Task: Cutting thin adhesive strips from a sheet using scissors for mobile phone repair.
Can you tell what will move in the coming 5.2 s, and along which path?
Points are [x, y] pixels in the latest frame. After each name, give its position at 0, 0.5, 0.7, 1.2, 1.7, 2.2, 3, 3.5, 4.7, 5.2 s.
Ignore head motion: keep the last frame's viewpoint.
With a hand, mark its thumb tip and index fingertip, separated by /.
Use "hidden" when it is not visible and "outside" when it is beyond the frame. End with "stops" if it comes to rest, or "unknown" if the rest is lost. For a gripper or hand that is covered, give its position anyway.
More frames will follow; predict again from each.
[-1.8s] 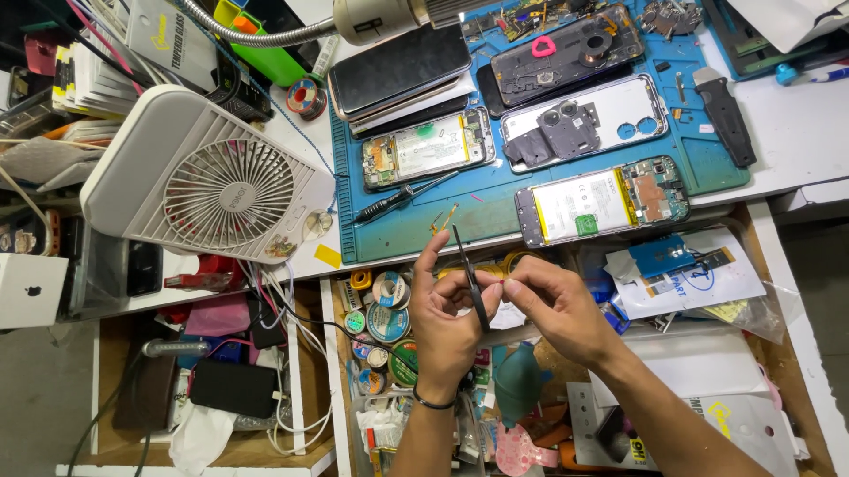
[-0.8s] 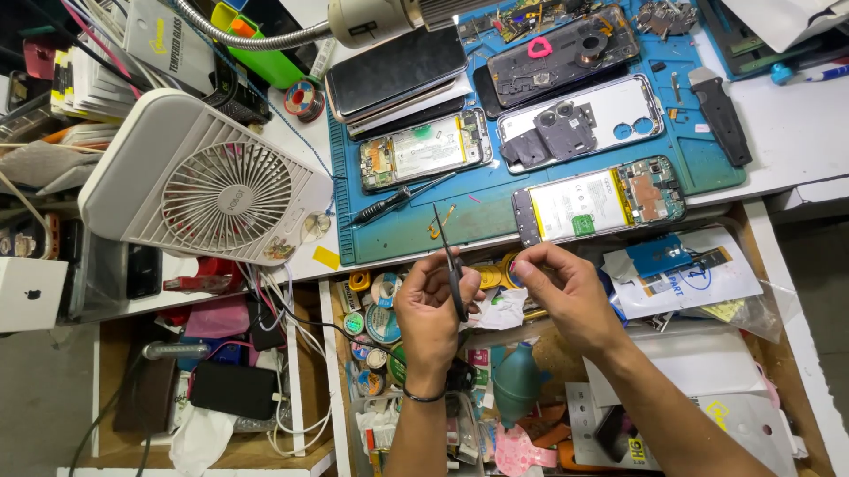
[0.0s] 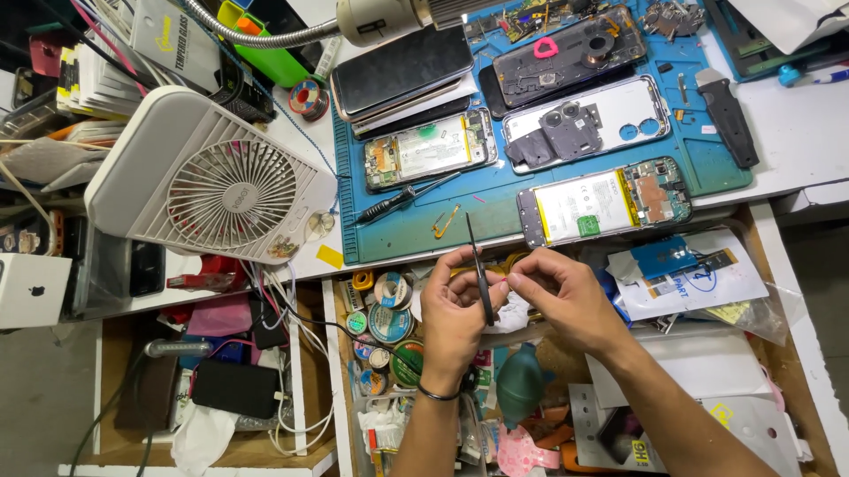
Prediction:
black-handled scissors: [480, 272] [483, 274] [479, 275] [423, 213] [420, 205] [429, 209] [454, 232] [484, 235] [495, 235] [499, 240]
tiny dark strip piece: [508, 280] [509, 281] [507, 280] [507, 271] [509, 267] [510, 266] [521, 257] hidden hidden hidden
thin gold flex strip: [448, 220] [448, 220] [448, 220] [448, 220] [448, 220] [448, 220] [495, 243] [514, 258] [508, 263] [508, 268]
left hand: [509, 286]/[479, 249] [511, 286]/[479, 249] [510, 285]/[472, 246] [431, 227]/[369, 178] [436, 223]/[373, 170] [429, 228]/[361, 169] [487, 251]/[403, 189] [512, 260]/[434, 184] [506, 270]/[450, 166] [498, 272]/[460, 160]
right hand: [511, 276]/[506, 284] [511, 276]/[504, 277] [512, 276]/[504, 280] [513, 272]/[507, 277] [516, 267]/[508, 272] [516, 268]/[508, 272] [525, 258]/[520, 261] [524, 257]/[519, 262] [518, 269]/[511, 267] [517, 272]/[512, 273]

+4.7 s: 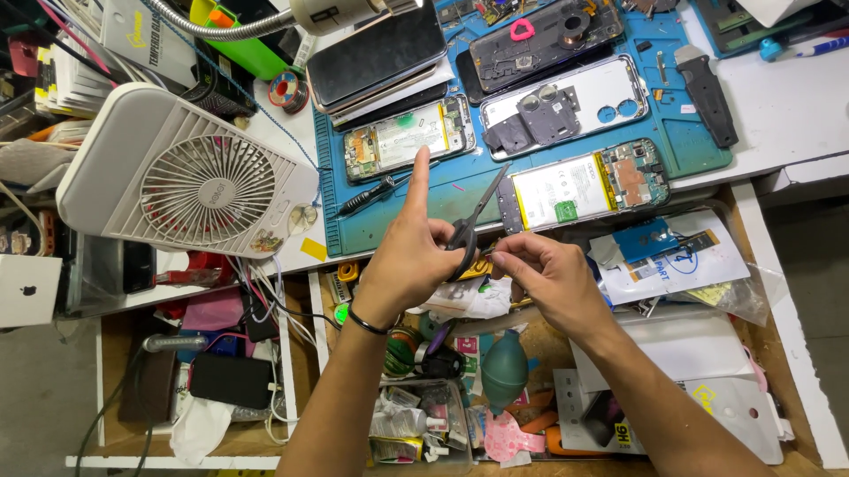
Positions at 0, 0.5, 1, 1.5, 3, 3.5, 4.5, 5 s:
black-handled scissors: [470, 225] [474, 230] [478, 230] [423, 195] [457, 247] [466, 249] [460, 302] [499, 303]
tiny dark strip piece: hidden hidden hidden [491, 257] [488, 258] [497, 253] [502, 251] [508, 257]
thin gold flex strip: [486, 253] [484, 257] [485, 258] [453, 217] stops
left hand: [480, 260]/[424, 156] [473, 262]/[433, 150] [471, 264]/[440, 149] [429, 217]/[364, 141] [491, 265]/[405, 193] [500, 258]/[400, 193] [478, 311]/[469, 270] [506, 317]/[507, 268]
right hand: [496, 258]/[490, 256] [495, 261]/[491, 262] [495, 261]/[491, 264] [496, 256]/[490, 258] [497, 262]/[484, 256] [505, 252]/[489, 254] [508, 252]/[501, 269] [512, 262]/[506, 276]

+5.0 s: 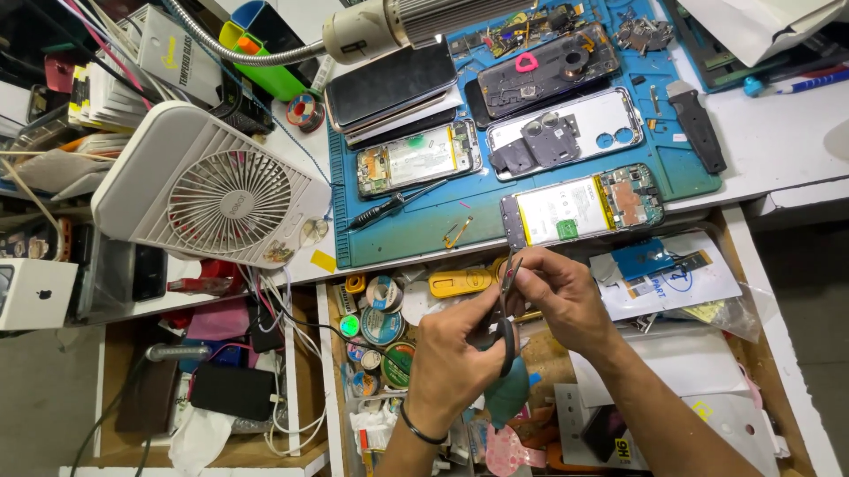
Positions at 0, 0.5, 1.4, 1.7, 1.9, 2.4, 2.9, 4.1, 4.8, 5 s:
left hand: [511, 327]/[512, 280] [509, 329]/[515, 279] [504, 325]/[517, 281] [505, 323]/[519, 280] [507, 321]/[519, 278] [504, 323]/[520, 277] [506, 323]/[520, 296] [503, 325]/[510, 320] [502, 325]/[501, 325] [502, 328]/[513, 317]

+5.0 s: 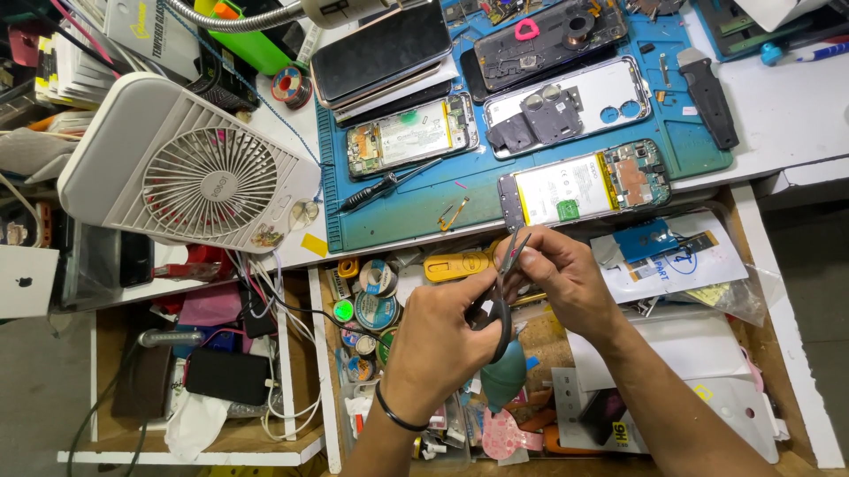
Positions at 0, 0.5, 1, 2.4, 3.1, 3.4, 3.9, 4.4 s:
black-handled scissors: [499, 290] [500, 291] [497, 284] [494, 281] [490, 281] [489, 280] stops
left hand: [500, 315]/[511, 303] [508, 312]/[498, 320] [497, 307]/[498, 309] [486, 306]/[475, 304] [480, 311]/[474, 305] [481, 307]/[469, 308] [484, 306]/[479, 306] [492, 302]/[492, 296]

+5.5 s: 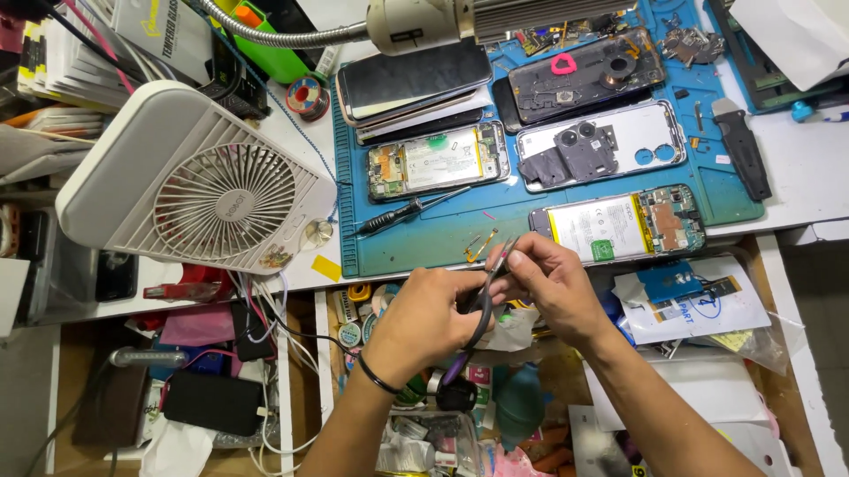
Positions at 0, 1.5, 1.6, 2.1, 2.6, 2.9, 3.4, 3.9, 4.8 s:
black-handled scissors: [484, 290] [457, 277] stops
tiny dark strip piece: [505, 257] [484, 257] stops
left hand: [502, 306]/[480, 318] [446, 294]/[446, 298] [446, 293]/[449, 296] [445, 296]/[453, 286] [444, 297]/[452, 287] [444, 297]/[449, 290] stops
right hand: [512, 253]/[502, 265] [491, 254]/[481, 262] stops

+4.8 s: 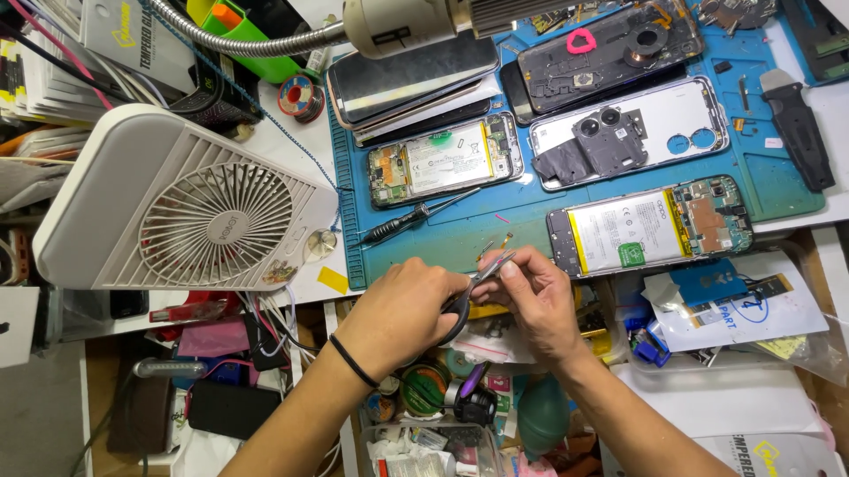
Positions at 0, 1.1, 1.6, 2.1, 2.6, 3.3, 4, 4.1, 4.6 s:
black-handled scissors: [468, 291] [465, 291] [468, 289] [469, 286] [470, 287] [472, 297] [477, 311] [479, 311] [491, 316]
tiny dark strip piece: [499, 265] [498, 266] [499, 265] [498, 266] [496, 268] [499, 269] [502, 275] [504, 275] [514, 284]
left hand: [452, 313]/[455, 304] [446, 318]/[448, 309] [453, 315]/[453, 304] [453, 309]/[458, 300] [454, 311]/[461, 302] [466, 322]/[472, 309] [488, 338]/[493, 313] [489, 337]/[495, 311] [482, 342]/[484, 319]
right hand: [506, 263]/[495, 271] [503, 262]/[494, 272] [505, 262]/[494, 272] [504, 262]/[495, 272] [503, 263]/[494, 273] [505, 267]/[494, 277] [508, 275]/[490, 282] [510, 276]/[492, 282] [515, 285]/[507, 304]

